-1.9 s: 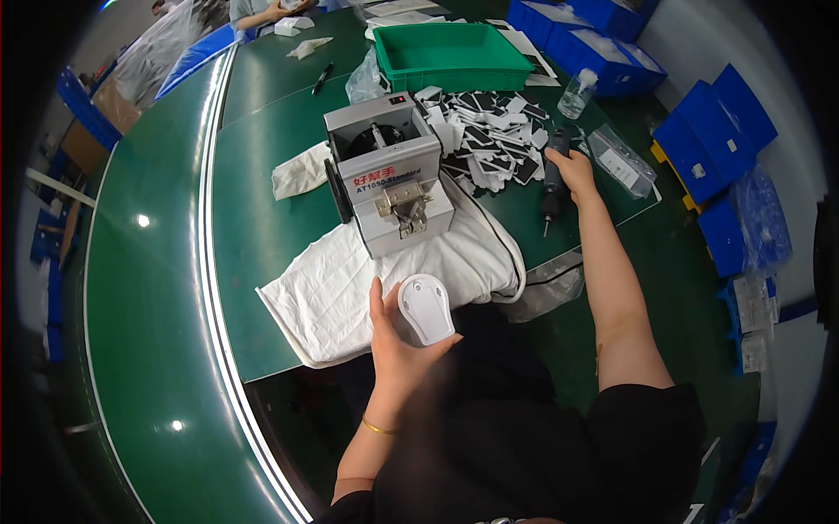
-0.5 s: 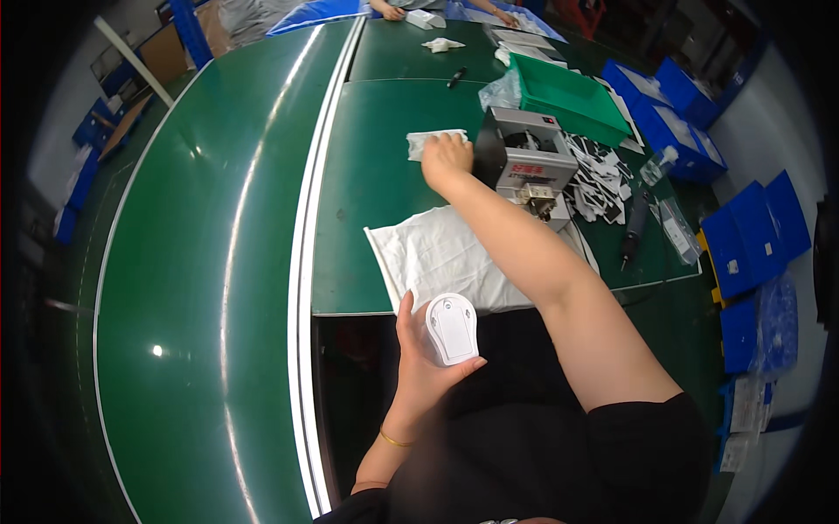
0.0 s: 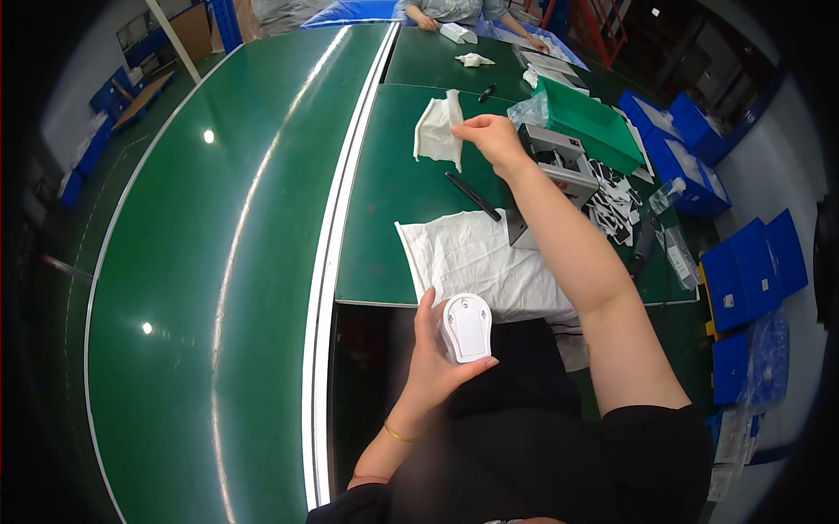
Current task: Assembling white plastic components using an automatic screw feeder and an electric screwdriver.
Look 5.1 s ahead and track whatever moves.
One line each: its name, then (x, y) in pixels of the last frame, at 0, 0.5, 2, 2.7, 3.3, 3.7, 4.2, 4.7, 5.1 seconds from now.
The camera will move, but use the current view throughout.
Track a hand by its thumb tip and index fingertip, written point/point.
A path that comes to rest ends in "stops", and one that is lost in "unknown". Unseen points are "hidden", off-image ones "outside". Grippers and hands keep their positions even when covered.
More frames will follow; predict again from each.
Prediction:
white plastic housing: (467, 327) (489, 329) (559, 351) (555, 354) (567, 355) (580, 359) (566, 353) (558, 346) (559, 347)
small white wiping cloth: (438, 130) (471, 227) (561, 285) (529, 322) (556, 307) (551, 309) (565, 304) (559, 308) (552, 308)
left hand: (492, 364)/(430, 289) (509, 370)/(461, 279) (556, 396)/(538, 290) (556, 397)/(549, 310) (564, 401)/(557, 300) (574, 403)/(564, 297) (567, 395)/(550, 297) (565, 389)/(551, 303) (563, 386)/(548, 300)
right hand: (451, 130)/(459, 131) (492, 239)/(496, 228) (588, 281)/(576, 278) (568, 317)/(560, 305) (574, 312)/(573, 304) (579, 307)/(575, 295) (575, 307)/(569, 271) (584, 306)/(582, 270) (570, 319)/(572, 308)

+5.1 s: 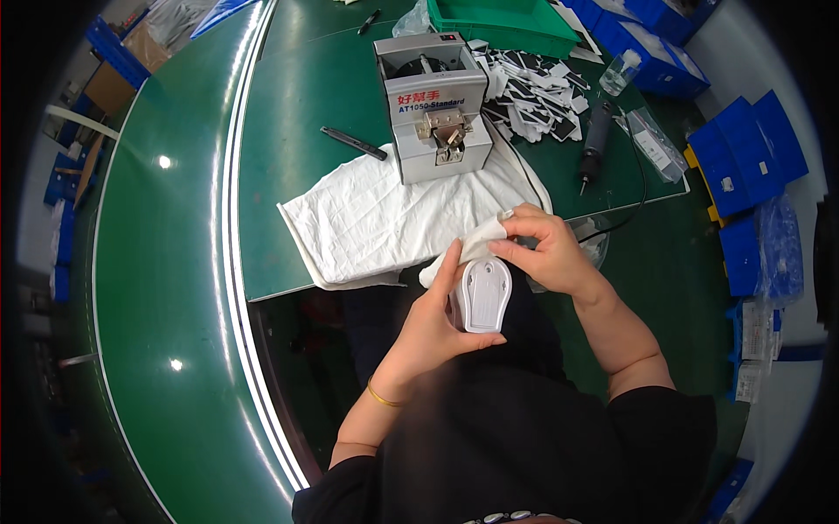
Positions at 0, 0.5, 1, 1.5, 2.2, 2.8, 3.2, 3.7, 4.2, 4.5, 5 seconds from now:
white plastic housing: (484, 296) (510, 318) (506, 308) (503, 303) (522, 321) (460, 268) (428, 268) (423, 269) (428, 269) (442, 249) (452, 252)
small white wiping cloth: (475, 244) (496, 249) (478, 254) (483, 239) (522, 242) (647, 80) (630, 61) (626, 62) (621, 61) (592, 80) (538, 129)
left hand: (500, 343)/(458, 239) (517, 370)/(495, 256) (514, 351)/(487, 248) (514, 351)/(481, 240) (492, 379)/(511, 237) (482, 310)/(430, 227) (459, 304)/(393, 235) (458, 306)/(396, 235) (458, 308)/(401, 236) (471, 291)/(404, 211) (480, 284)/(401, 211)
right hand: (493, 257)/(496, 241) (494, 248)/(500, 237) (493, 259)/(482, 231) (506, 247)/(498, 233) (521, 251)/(513, 236) (646, 75)/(647, 73) (639, 53)/(637, 50) (636, 74)/(627, 55) (633, 69)/(623, 57) (602, 65)/(587, 45) (462, 226)/(431, 217)

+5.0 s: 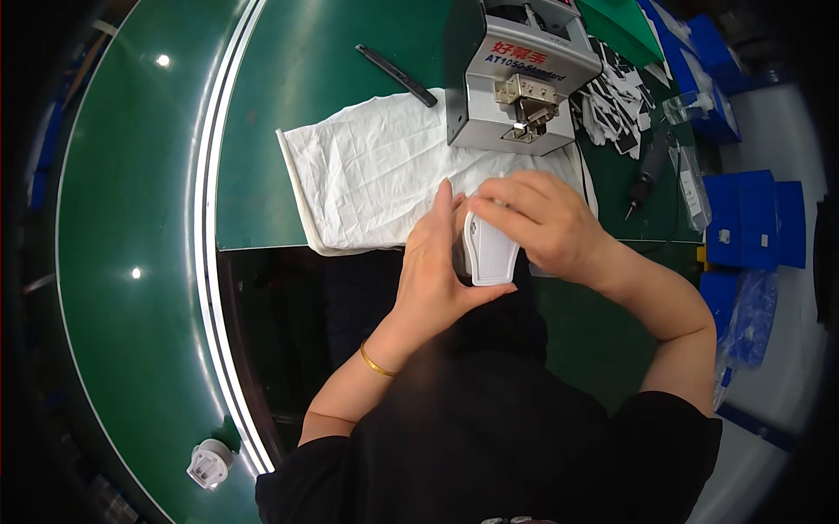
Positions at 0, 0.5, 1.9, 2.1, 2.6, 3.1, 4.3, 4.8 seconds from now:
white plastic housing: (489, 245) (488, 241) (484, 247) (490, 245) (491, 243) (480, 244) (164, 104) (177, 60)
small white wiping cloth: (614, 141) (520, 194) (494, 207) (513, 193) (505, 190) (583, 104) hidden (583, 99)
left hand: (506, 286)/(442, 180) (504, 284)/(444, 178) (501, 283)/(443, 179) (503, 285)/(446, 181) (500, 281)/(445, 178) (493, 285)/(426, 177) (183, 109)/(160, 127) (171, 350)/(105, 328)
right hand: (511, 220)/(482, 200) (527, 215)/(494, 194) (501, 223)/(472, 204) (516, 215)/(492, 192) (515, 215)/(491, 194) (601, 134)/(612, 95) (494, 240)/(487, 196) (457, 270)/(456, 265)

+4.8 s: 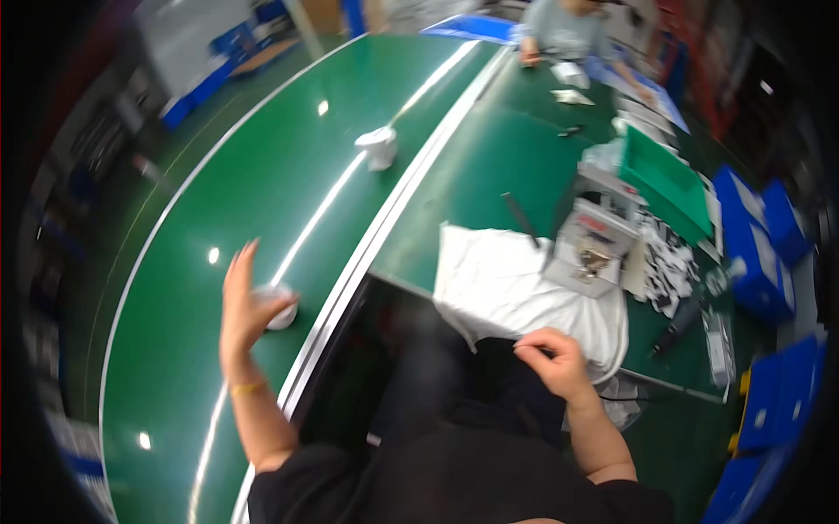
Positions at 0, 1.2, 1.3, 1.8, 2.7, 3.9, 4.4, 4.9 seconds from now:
white plastic housing: (277, 307) (571, 341) (564, 338) (564, 333) (561, 333) (570, 356) (568, 350) (566, 331)
white plastic battery cover: hidden hidden (671, 302) (659, 306) (561, 343) (546, 370) (556, 351) (553, 337)
left hand: (287, 300)/(253, 244) (544, 374)/(545, 304) (540, 372)/(540, 300) (545, 375)/(547, 300) (548, 376)/(551, 301) (542, 369)/(543, 305) (547, 381)/(568, 316) (548, 371)/(560, 313)
right hand: (521, 352)/(522, 348) (647, 321)/(663, 306) (660, 322)/(669, 302) (668, 312)/(667, 300) (571, 336)/(568, 323) (551, 370)/(565, 329) (570, 346)/(581, 313) (677, 320)/(687, 324)

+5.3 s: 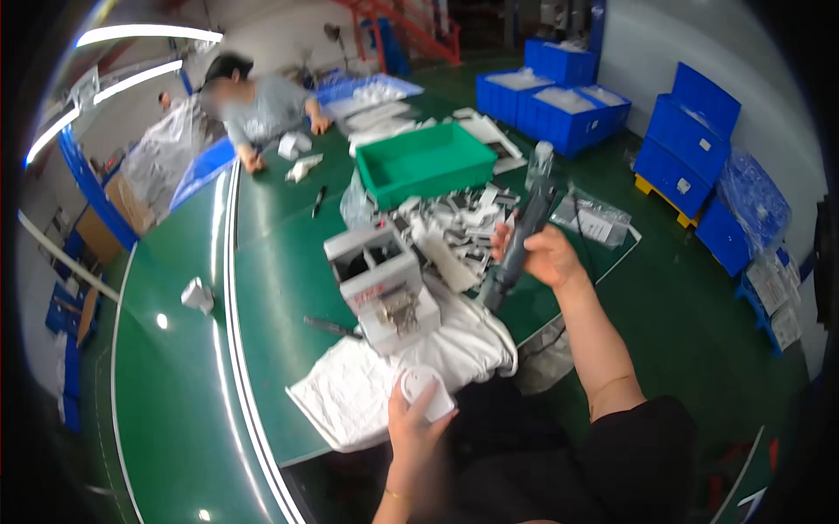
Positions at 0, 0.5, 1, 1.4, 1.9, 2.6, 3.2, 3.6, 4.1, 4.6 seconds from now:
white plastic housing: (426, 392) (424, 389) (422, 388) (422, 389) (421, 390) (421, 391) (423, 392) (422, 386) (395, 407) (215, 376)
dark electric screwdriver: (522, 242) (406, 228) (389, 242) (387, 248) (406, 329) (391, 329) (397, 317) (533, 230) (527, 249) (536, 247)
left hand: (452, 415)/(435, 385) (460, 412)/(441, 379) (461, 410)/(442, 378) (460, 408)/(441, 376) (460, 407)/(440, 376) (460, 407)/(441, 375) (460, 407)/(439, 376) (452, 404)/(453, 379) (385, 427)/(385, 405) (233, 386)/(219, 391)
right hand: (529, 241)/(515, 214) (411, 255)/(402, 210) (394, 277)/(390, 222) (375, 253)/(373, 214) (401, 340)/(397, 296) (390, 341)/(387, 308) (386, 334)/(379, 296) (515, 206)/(526, 207) (519, 227)/(529, 218) (514, 256)/(521, 233)

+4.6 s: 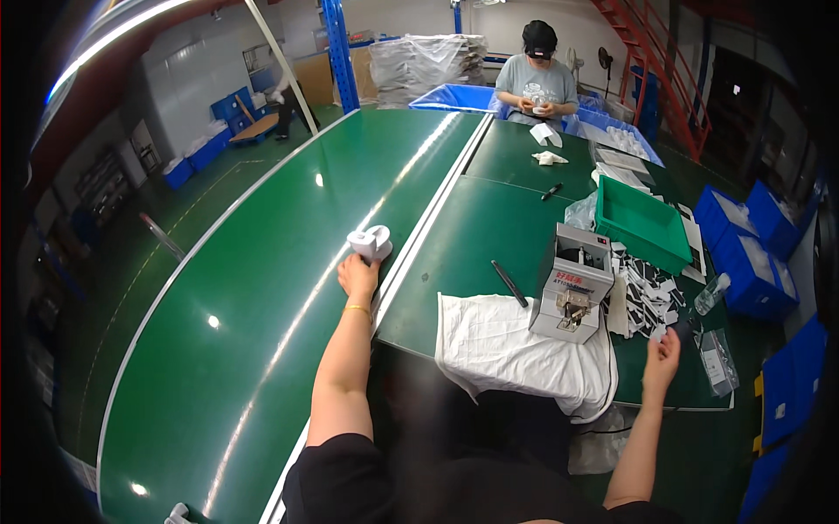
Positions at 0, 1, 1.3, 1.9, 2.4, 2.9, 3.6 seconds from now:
white plastic housing: (370, 244) (396, 219) stops
left hand: (377, 262)/(361, 256) (470, 416)/(466, 397) (473, 406)/(466, 386) (472, 393)/(468, 372) (469, 397)/(466, 376) (466, 398)/(466, 376) (474, 403)/(475, 382)
right hand: (652, 341)/(667, 328) (520, 406)/(530, 395) (517, 395)/(532, 373) unknown

